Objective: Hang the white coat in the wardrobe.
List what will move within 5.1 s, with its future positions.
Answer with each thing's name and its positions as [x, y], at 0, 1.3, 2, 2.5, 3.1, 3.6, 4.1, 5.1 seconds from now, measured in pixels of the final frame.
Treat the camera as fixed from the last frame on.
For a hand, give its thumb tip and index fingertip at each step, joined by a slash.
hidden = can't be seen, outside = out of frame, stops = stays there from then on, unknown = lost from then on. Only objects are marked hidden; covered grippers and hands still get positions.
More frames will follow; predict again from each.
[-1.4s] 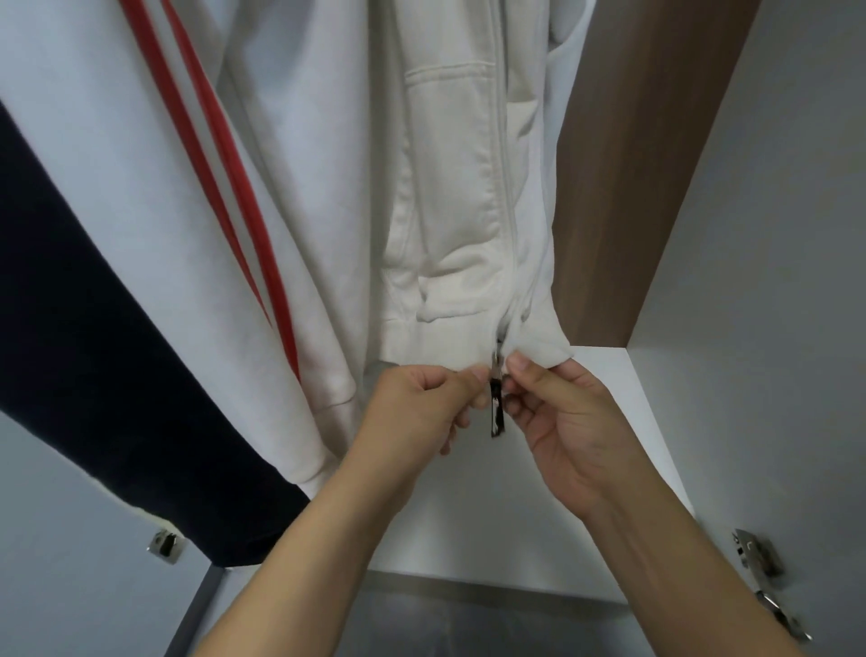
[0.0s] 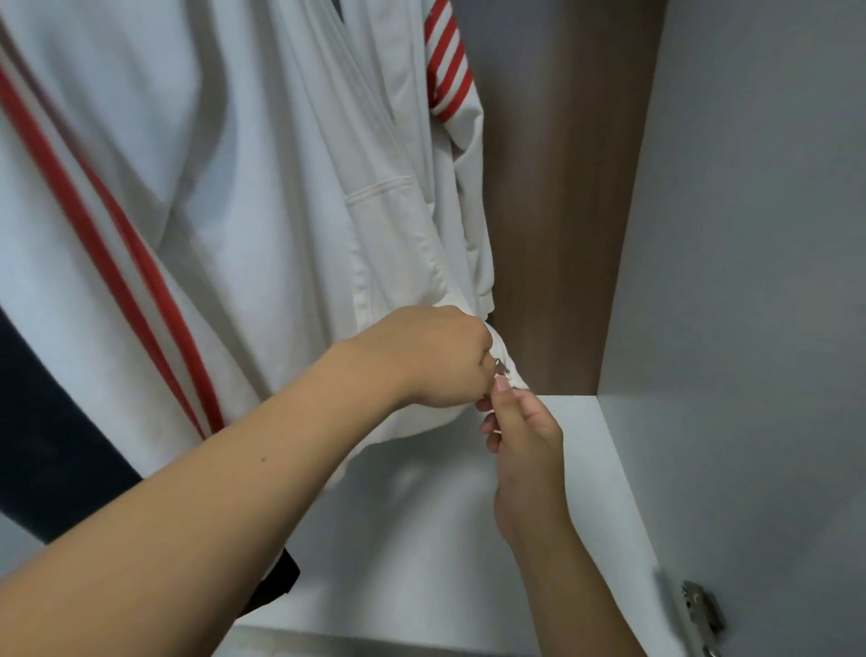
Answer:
white zip coat with red stripes: [325, 190] outside outside outside outside outside hidden hidden
left hand: [491, 345]/[465, 365] [414, 87]/[390, 93] outside outside outside outside unknown
right hand: [499, 379]/[476, 397] [404, 212]/[424, 234] [344, 24]/[378, 32] outside outside outside unknown

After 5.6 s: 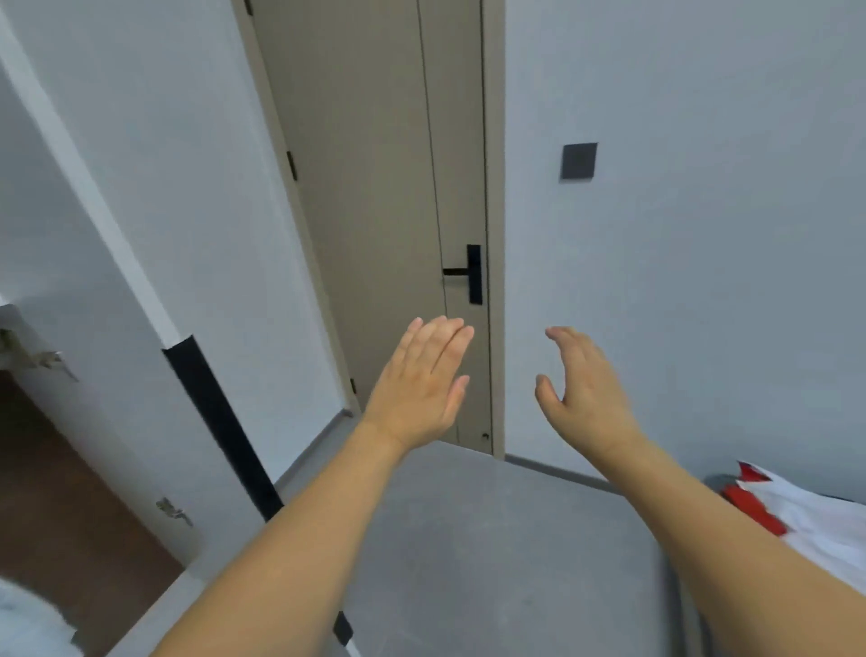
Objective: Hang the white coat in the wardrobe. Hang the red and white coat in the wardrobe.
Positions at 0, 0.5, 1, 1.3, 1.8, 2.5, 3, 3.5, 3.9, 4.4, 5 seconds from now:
red and white coat: [805, 522] [805, 522] [805, 522] outside [859, 591] outside outside hidden hidden outside outside
left hand: [461, 377]/[461, 331] [764, 374]/[776, 341] outside outside outside outside outside unknown
right hand: [544, 376]/[550, 332] outside outside outside outside outside outside unknown

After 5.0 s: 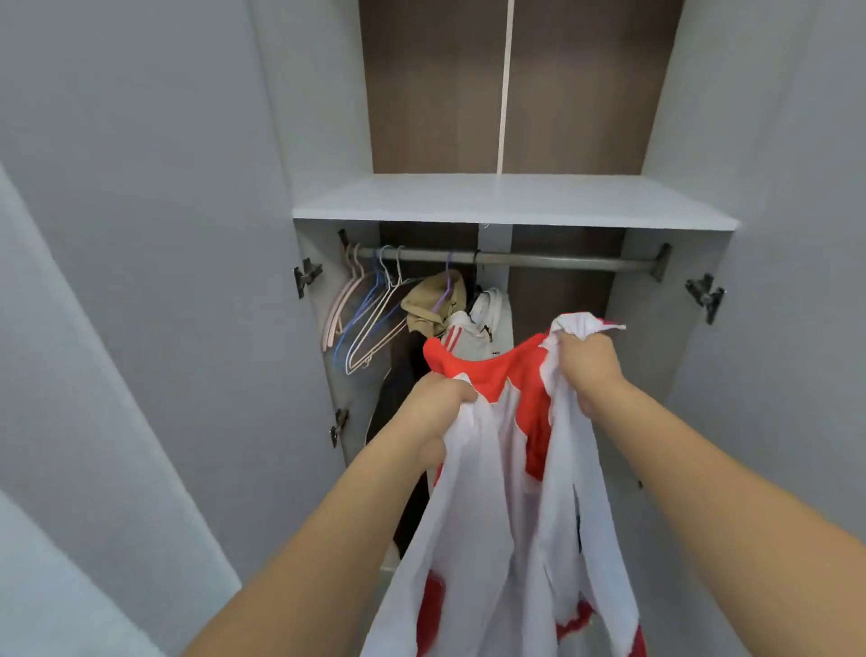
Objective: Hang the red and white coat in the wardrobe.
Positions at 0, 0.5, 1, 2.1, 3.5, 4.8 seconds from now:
red and white coat: [507, 494] [496, 409] [467, 351] [545, 415] [596, 378] [510, 363]
beige hanger: [395, 287] [395, 287] [400, 289] [503, 296] [594, 210] [533, 243]
left hand: [479, 399]/[473, 391] [422, 346]/[416, 346] [394, 311]/[390, 318] [470, 304]/[459, 332] [563, 347]/[543, 327] [516, 238]/[505, 252]
right hand: [555, 340]/[556, 350] [503, 317]/[492, 307] [511, 286]/[504, 287] [566, 302]/[561, 300] [616, 190]/[613, 201] [544, 242]/[550, 249]

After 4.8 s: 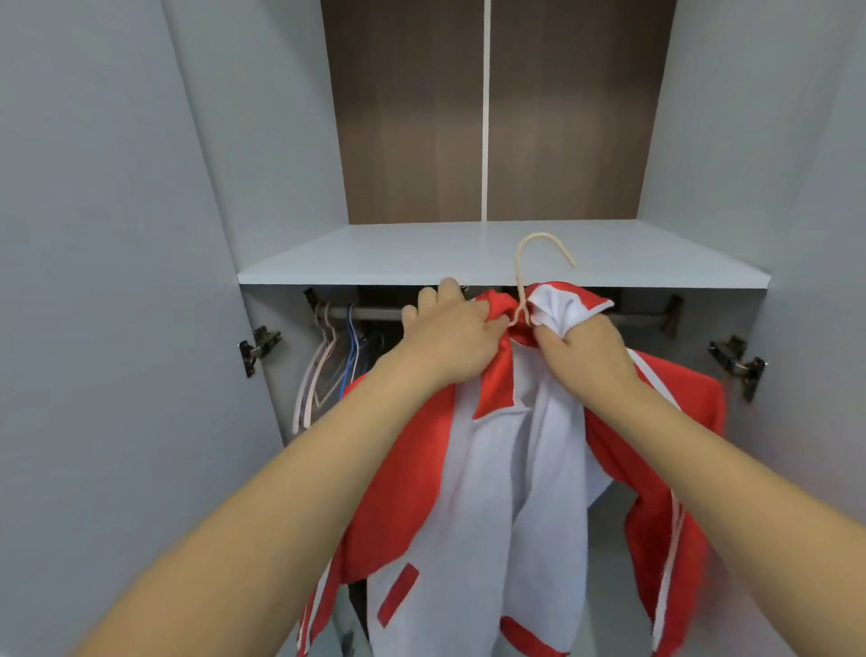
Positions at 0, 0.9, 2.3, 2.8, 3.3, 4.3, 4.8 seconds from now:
red and white coat: [501, 474] [494, 431] [450, 476] [450, 495] [462, 534] [453, 550] [456, 548]
beige hanger: [522, 314] [494, 332] hidden hidden hidden hidden hidden
left hand: [500, 311]/[487, 328] [481, 345]/[475, 346] [507, 598]/[503, 603] [499, 596]/[493, 591] [491, 588]/[492, 586] [486, 582]/[482, 576] [487, 586]/[488, 587]
right hand: [535, 316]/[544, 322] [525, 355]/[516, 341] [515, 540]/[514, 540] [510, 566]/[508, 566] [510, 598]/[514, 603] [497, 601]/[498, 606] [498, 597]/[498, 603]

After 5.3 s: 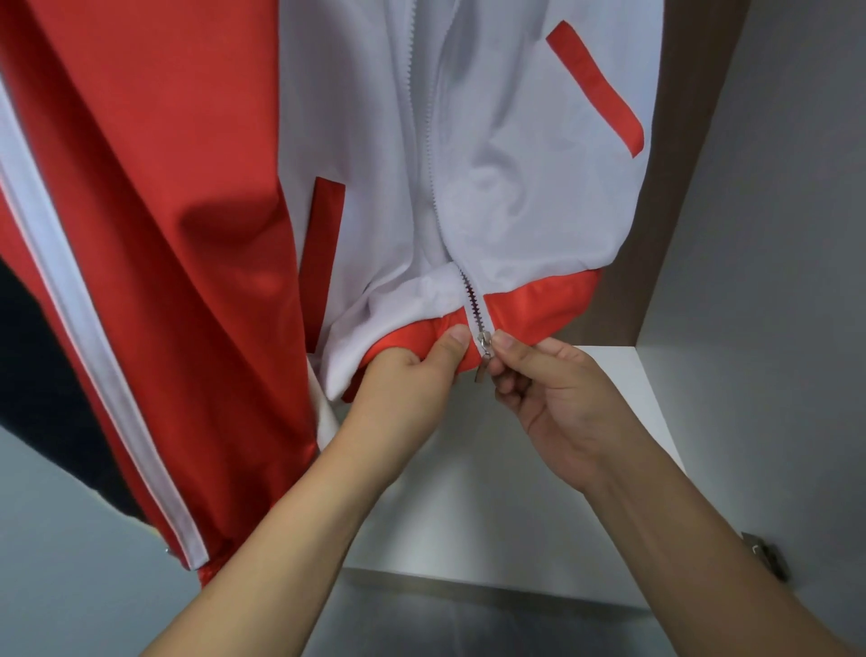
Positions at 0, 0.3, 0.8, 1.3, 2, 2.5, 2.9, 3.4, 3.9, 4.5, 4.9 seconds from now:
red and white coat: [332, 176] [336, 171] [341, 182] [336, 186] [333, 183] [348, 156] [355, 97] [365, 9] [370, 0] outside outside
left hand: [474, 315]/[458, 381] [471, 365]/[418, 414] [495, 370]/[482, 375] [489, 367]/[470, 395] [447, 322]/[432, 348] [512, 316]/[510, 329] [539, 246]/[532, 258] [541, 189]/[530, 218] [552, 186]/[553, 231] [521, 153]/[509, 178] [523, 33]/[506, 57]
right hand: [493, 338]/[487, 349] [510, 325]/[529, 355] [525, 325]/[530, 342] [516, 313]/[538, 374] [501, 363]/[504, 364] [516, 344]/[527, 331] [546, 274]/[534, 278] [547, 287]/[552, 247] [563, 288]/[555, 278] [571, 267]/[608, 279] [536, 188]/[574, 203]

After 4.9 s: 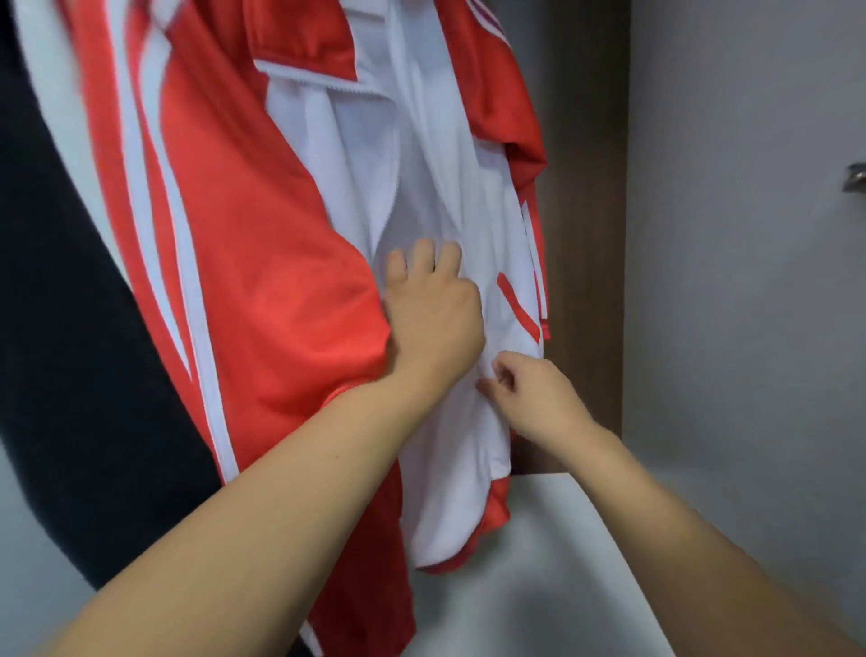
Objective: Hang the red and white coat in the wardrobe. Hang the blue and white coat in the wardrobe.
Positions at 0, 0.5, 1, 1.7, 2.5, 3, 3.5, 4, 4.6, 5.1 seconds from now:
red and white coat: [365, 257] [404, 262] [390, 239] [372, 229] [408, 243] [389, 156] [419, 184] [419, 184] [419, 184] hidden
left hand: [449, 318]/[443, 323] [409, 33]/[402, 58] outside outside outside outside unknown
right hand: [479, 381]/[504, 392] [484, 291]/[489, 298] [440, 175]/[456, 189] [376, 15]/[390, 15] outside unknown

